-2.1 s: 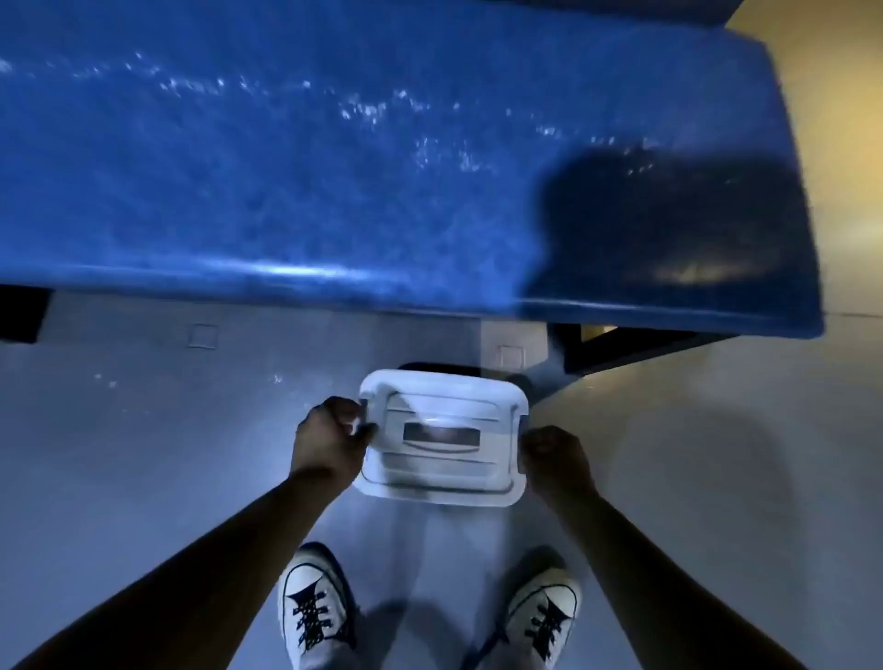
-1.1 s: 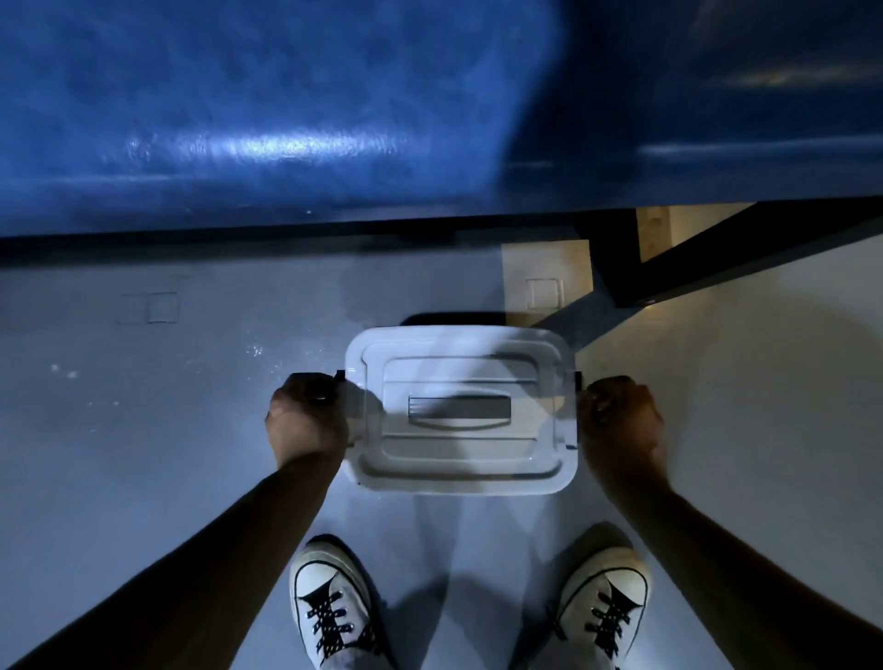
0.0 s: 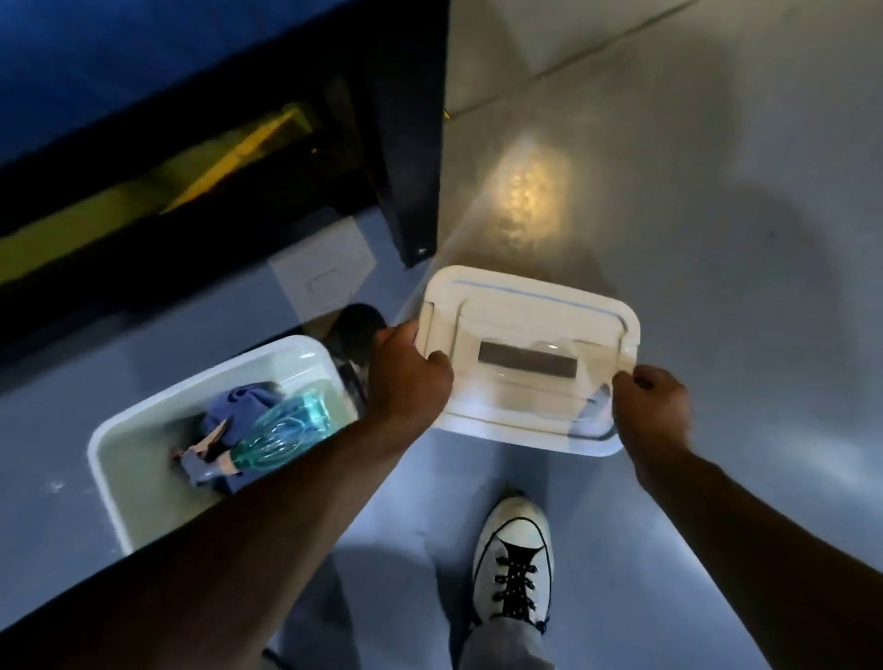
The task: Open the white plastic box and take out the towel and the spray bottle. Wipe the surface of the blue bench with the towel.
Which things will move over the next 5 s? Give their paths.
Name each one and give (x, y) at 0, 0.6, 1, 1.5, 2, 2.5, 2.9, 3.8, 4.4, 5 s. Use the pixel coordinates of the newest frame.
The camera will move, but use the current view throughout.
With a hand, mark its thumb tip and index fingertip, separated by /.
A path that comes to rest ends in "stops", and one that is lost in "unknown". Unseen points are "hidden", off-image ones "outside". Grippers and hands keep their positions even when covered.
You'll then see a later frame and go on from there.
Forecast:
white plastic box lid: (527, 361) (516, 360) (517, 356) (517, 356) (517, 356) (517, 356) (517, 356) (517, 356) (513, 358) (528, 382)
blue towel: (237, 419) (237, 419) (237, 419) (237, 419) (260, 421) (192, 502) (316, 600) (342, 580) stops
green spray bottle: (272, 435) (272, 435) (272, 435) (253, 442) (285, 430) (262, 494) (396, 577) (427, 546) stops
left hand: (439, 356)/(433, 333) (445, 376)/(439, 348) (239, 454)/(246, 453) (135, 523)/(144, 513) (247, 474)/(241, 413) (148, 563)/(145, 505) (288, 650)/(277, 604) (387, 432)/(392, 432) (443, 370)/(426, 346) (447, 414)/(443, 389)
right hand: (622, 385)/(612, 385) (573, 391)/(583, 369) (328, 431)/(319, 411) (299, 471)/(275, 421) (285, 468)/(276, 399) (237, 556)/(249, 464) (381, 641)/(387, 547) (521, 505)/(535, 478) (573, 406)/(596, 401) (616, 432)/(615, 434)

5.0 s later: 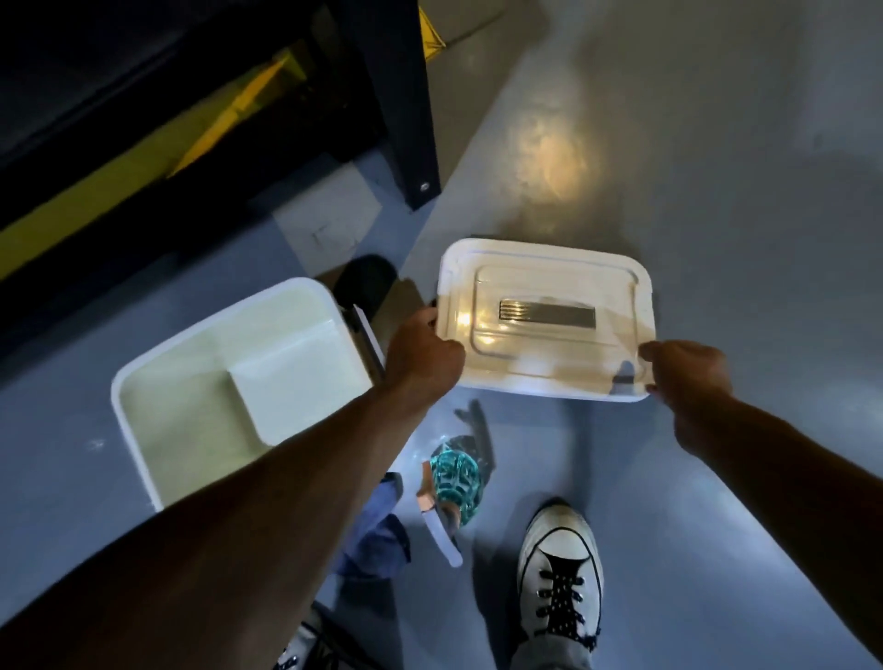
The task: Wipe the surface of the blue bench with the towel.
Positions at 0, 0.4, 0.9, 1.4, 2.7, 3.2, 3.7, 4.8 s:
white plastic box lid: (546, 318) (522, 295) (288, 367) (285, 388) (286, 377) stops
blue towel: (375, 536) (375, 536) (375, 536) (375, 536) (349, 508) outside hidden outside
left hand: (459, 346)/(455, 324) (379, 355)/(361, 306) (151, 451)/(145, 434) (152, 474)/(155, 461) outside outside unknown
right hand: (644, 357)/(643, 361) (658, 342)/(641, 319) (381, 361)/(374, 359) (357, 377)/(367, 370) (334, 550)/(340, 510) outside unknown

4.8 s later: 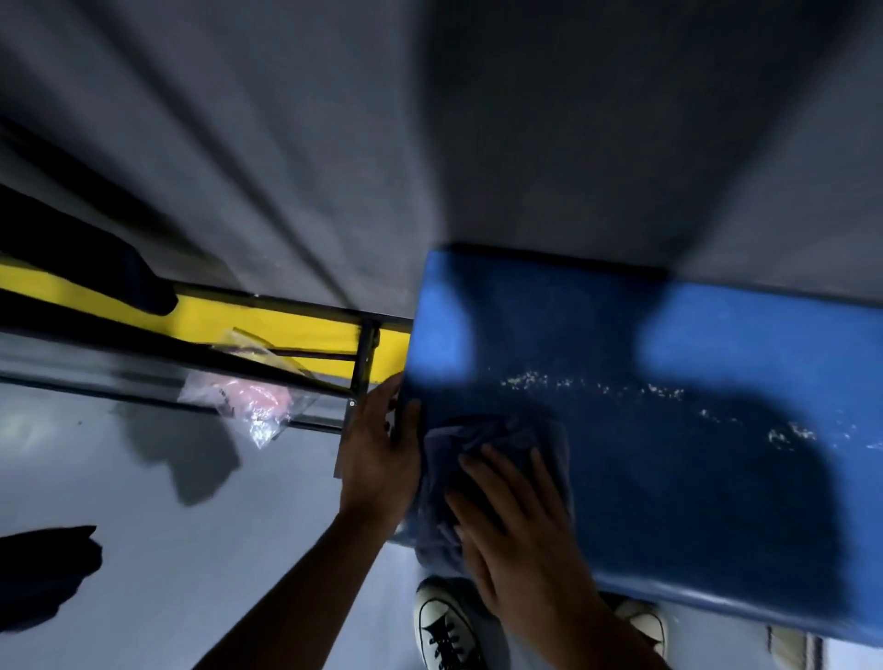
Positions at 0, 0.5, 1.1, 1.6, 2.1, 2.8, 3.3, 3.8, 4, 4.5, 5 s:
blue towel: (490, 483) (480, 479) (476, 355) (531, 328) (618, 499) (578, 333) (650, 367) (763, 535) (762, 534) (739, 427) (803, 358)
left hand: (409, 402)/(404, 374) (404, 414)/(405, 369) (406, 406)/(406, 371) (427, 413)/(403, 374) (504, 413)/(495, 373) (495, 411)/(491, 370) (498, 414)/(493, 372) (575, 421)/(561, 380) (658, 443)/(645, 401) (649, 442)/(635, 397) (655, 444)/(634, 398)
right hand: (461, 531)/(453, 494) (444, 529)/(431, 477) (452, 359)/(436, 321) (493, 348)/(505, 302) (585, 553)/(555, 478) (557, 368)/(534, 324) (609, 390)/(619, 343) (740, 600)/(698, 525) (723, 608)/(695, 525) (718, 484)/(685, 436) (753, 383)/(753, 341)

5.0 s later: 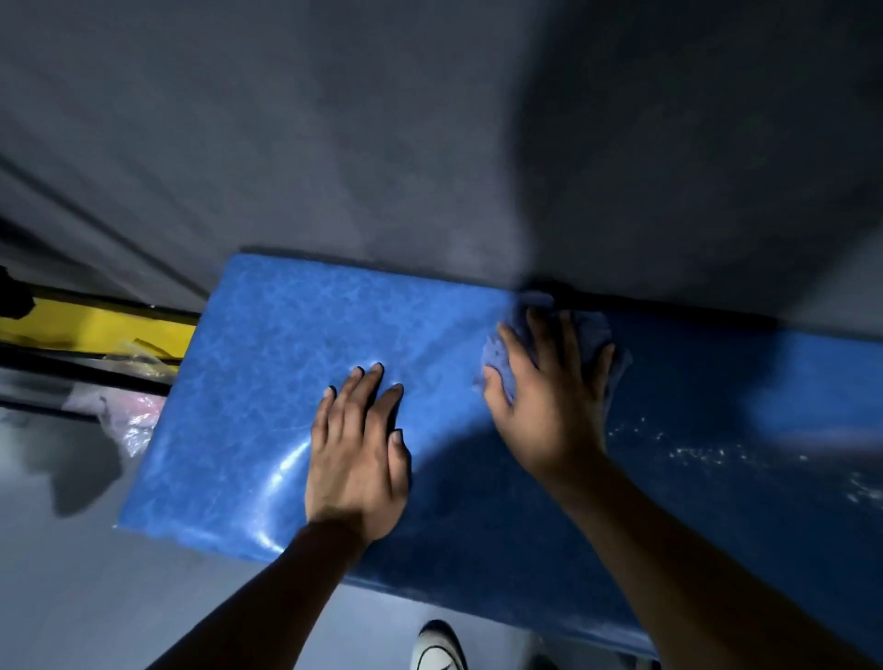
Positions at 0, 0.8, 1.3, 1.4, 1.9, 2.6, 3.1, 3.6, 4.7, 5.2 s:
blue towel: (552, 352) (632, 545) (681, 348) (690, 350) (769, 537) (809, 543) (795, 376) outside outside outside
left hand: (392, 434)/(388, 390) (545, 492)/(544, 437) (541, 485)/(547, 439) (539, 485)/(543, 440) (561, 506)/(552, 442) (712, 539)/(697, 475) (714, 541)/(694, 462) (748, 552)/(714, 473) (856, 564)/(817, 489) (858, 569)/(828, 496)
right hand: (496, 375)/(509, 337) (601, 605)/(569, 528) (620, 378)/(629, 330) (625, 374)/(643, 331) (714, 593)/(701, 515) (783, 609)/(745, 528) (757, 413)/(739, 349) outside outside outside

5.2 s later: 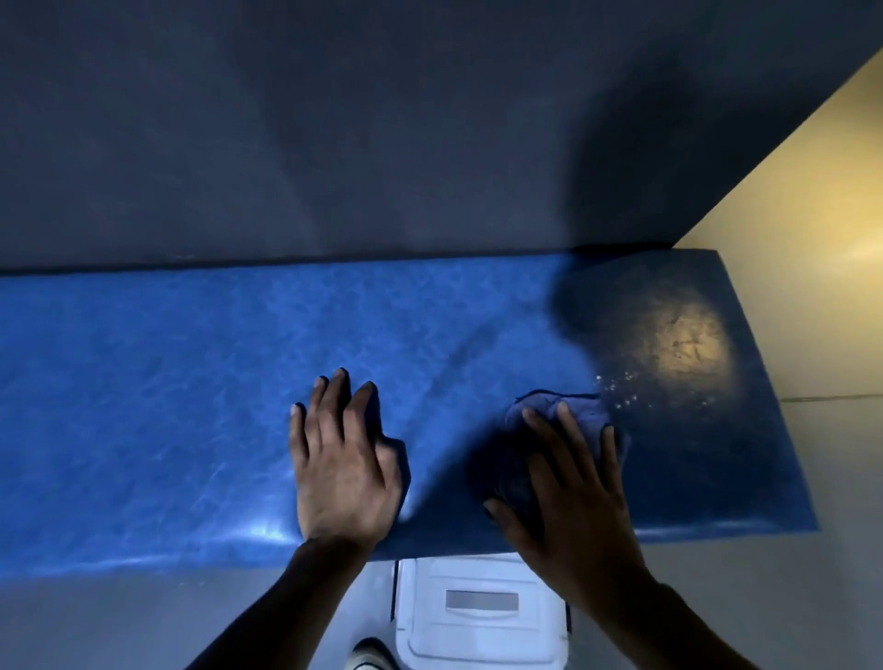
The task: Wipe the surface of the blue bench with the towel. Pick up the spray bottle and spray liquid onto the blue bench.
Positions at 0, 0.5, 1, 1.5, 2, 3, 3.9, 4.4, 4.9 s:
blue towel: (559, 445) (572, 436) (560, 293) (621, 360) (692, 450) (719, 315) (744, 596) outside (468, 617)
left hand: (376, 445)/(362, 392) (497, 439)/(471, 387) (497, 434)/(471, 387) (502, 438)/(474, 389) (609, 421)/(579, 369) (602, 422)/(574, 371) (630, 551)/(643, 522) outside (440, 631)/(448, 622)
right hand: (494, 500)/(516, 443) (591, 503)/(528, 455) (553, 349)/(521, 291) (588, 407)/(585, 348) (706, 514)/(659, 460) (689, 343)/(705, 300) (732, 624)/(743, 586) outside (486, 638)/(486, 619)

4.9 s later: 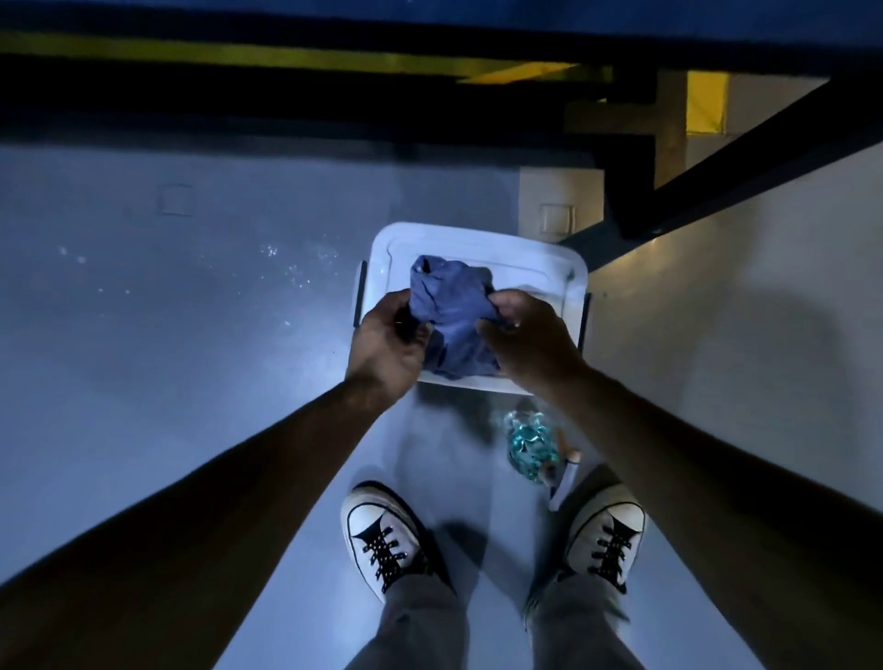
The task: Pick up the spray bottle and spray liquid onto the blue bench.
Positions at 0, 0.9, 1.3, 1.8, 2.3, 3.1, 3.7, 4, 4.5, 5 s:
green spray bottle: (537, 450) (546, 462) (580, 626) hidden hidden hidden hidden hidden hidden hidden
left hand: (415, 323)/(427, 309) (581, 485)/(561, 494) unknown
right hand: (476, 327)/(478, 317) (621, 503)/(604, 438) unknown

